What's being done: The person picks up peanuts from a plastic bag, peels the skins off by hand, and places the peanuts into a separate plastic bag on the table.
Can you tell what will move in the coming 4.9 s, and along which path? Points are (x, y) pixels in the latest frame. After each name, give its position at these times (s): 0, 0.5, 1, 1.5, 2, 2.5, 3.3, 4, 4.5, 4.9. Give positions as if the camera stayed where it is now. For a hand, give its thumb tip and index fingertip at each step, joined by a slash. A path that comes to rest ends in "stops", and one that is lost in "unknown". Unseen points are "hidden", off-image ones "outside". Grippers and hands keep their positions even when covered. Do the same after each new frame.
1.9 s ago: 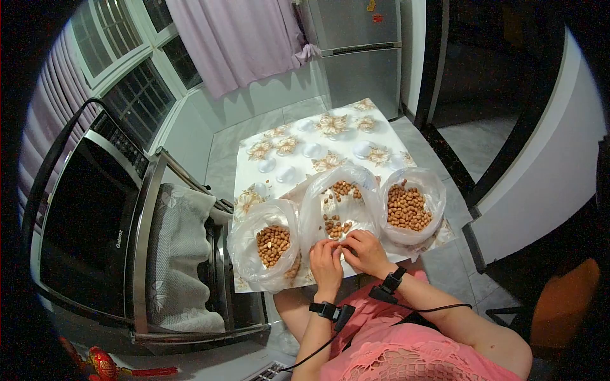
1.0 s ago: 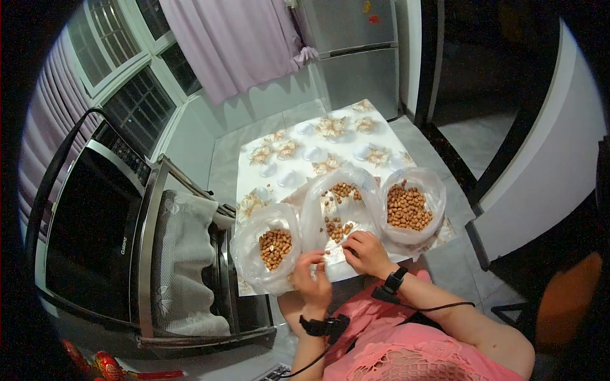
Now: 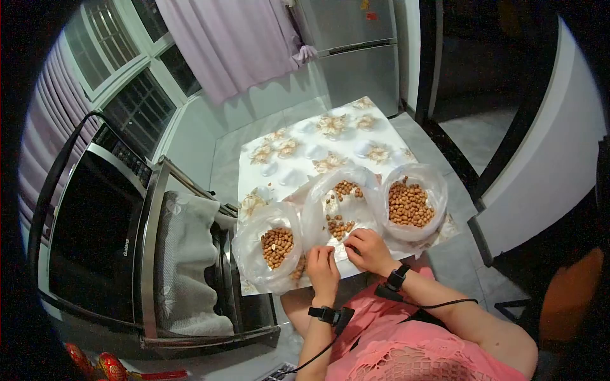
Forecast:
left hand: (331, 254)/(331, 249) (337, 243)/(337, 240) (340, 245)/(337, 237) (341, 246)/(338, 240) (341, 246)/(339, 239) (340, 246)/(339, 240) (340, 246)/(338, 239) (334, 251)/(337, 239) (335, 246)/(335, 241) (339, 247)/(335, 243)

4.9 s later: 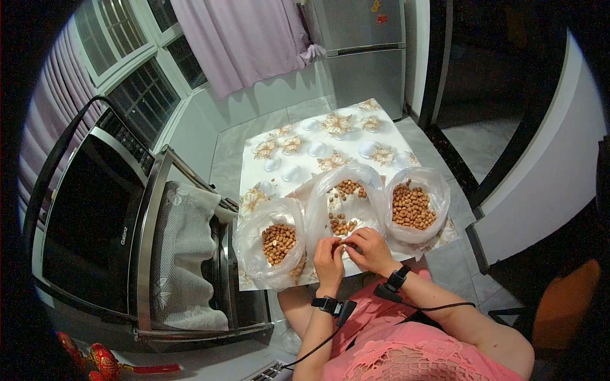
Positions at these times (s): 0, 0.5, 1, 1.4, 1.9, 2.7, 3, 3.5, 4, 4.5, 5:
peanut: (342, 244) (342, 244) (343, 244) (343, 242) (343, 243) (344, 245) (344, 245) (282, 242) hidden hidden hidden
left hand: (341, 246)/(338, 241) (340, 247)/(339, 240) (342, 246)/(340, 241) (342, 244)/(339, 239) (341, 244)/(340, 240) (352, 246)/(340, 247) (350, 245)/(342, 245) (286, 245)/(280, 243) (342, 251)/(342, 244) (343, 246)/(340, 244) (341, 245)/(339, 246)

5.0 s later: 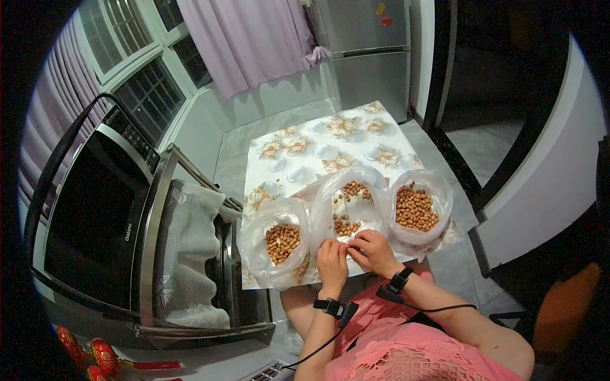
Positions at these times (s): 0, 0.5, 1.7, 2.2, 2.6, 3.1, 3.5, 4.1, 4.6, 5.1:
peanut: (347, 246) (348, 245) (349, 245) (347, 244) (347, 243) (334, 251) hidden hidden hidden hidden
left hand: (344, 246)/(343, 246) (346, 247)/(343, 245) (347, 247)/(344, 246) (349, 248)/(344, 246) (348, 247)/(344, 246) (335, 252)/(331, 249) (292, 250)/(282, 245) (340, 249)/(340, 242) (345, 249)/(346, 240) (348, 249)/(346, 242)

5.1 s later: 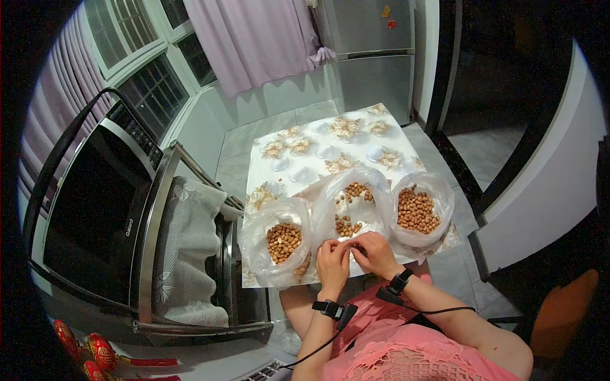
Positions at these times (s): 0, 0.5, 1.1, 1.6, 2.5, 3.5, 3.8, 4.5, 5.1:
left hand: (349, 250)/(347, 243) (348, 250)/(346, 246) (348, 250)/(345, 246) (347, 248)/(344, 247) (347, 248)/(343, 249) (347, 249)/(344, 250) (348, 250)/(345, 250) (317, 254)/(313, 249) (349, 251)/(347, 246)

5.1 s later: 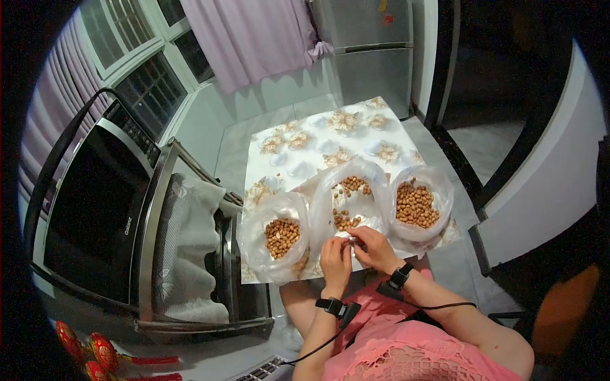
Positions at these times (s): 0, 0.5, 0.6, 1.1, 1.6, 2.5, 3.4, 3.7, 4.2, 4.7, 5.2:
peanut: (349, 241) (348, 242) (348, 241) (345, 242) (347, 242) (347, 243) (348, 243) (348, 244) (349, 245) (345, 250) (281, 234)
left hand: (348, 246)/(345, 241) (348, 245)/(344, 243) (347, 244)/(344, 243) (345, 244)/(343, 239) (347, 244)/(343, 238) (345, 245)/(346, 241) (346, 244)/(346, 242) (346, 245)/(346, 241) (348, 247)/(346, 243) (342, 250)/(339, 248) (281, 235)/(277, 235)
right hand: (356, 246)/(350, 230) (356, 248)/(350, 234) (356, 248)/(351, 234) (354, 248)/(350, 236) (352, 248)/(352, 241) (353, 249)/(355, 243) stops

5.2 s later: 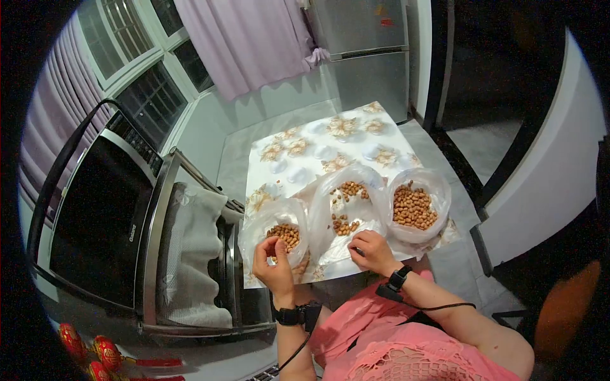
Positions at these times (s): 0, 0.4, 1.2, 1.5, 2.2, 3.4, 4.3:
left hand: (280, 240)/(276, 239) (281, 244)/(277, 239) (345, 244)/(345, 231) (344, 245)/(344, 236) (343, 242)/(340, 235) (350, 245)/(348, 242) (345, 243)/(344, 241)
right hand: (352, 251)/(353, 248) (352, 251)/(353, 247) (355, 241)/(352, 229) (355, 241)/(352, 230) (351, 248)/(350, 240) stops

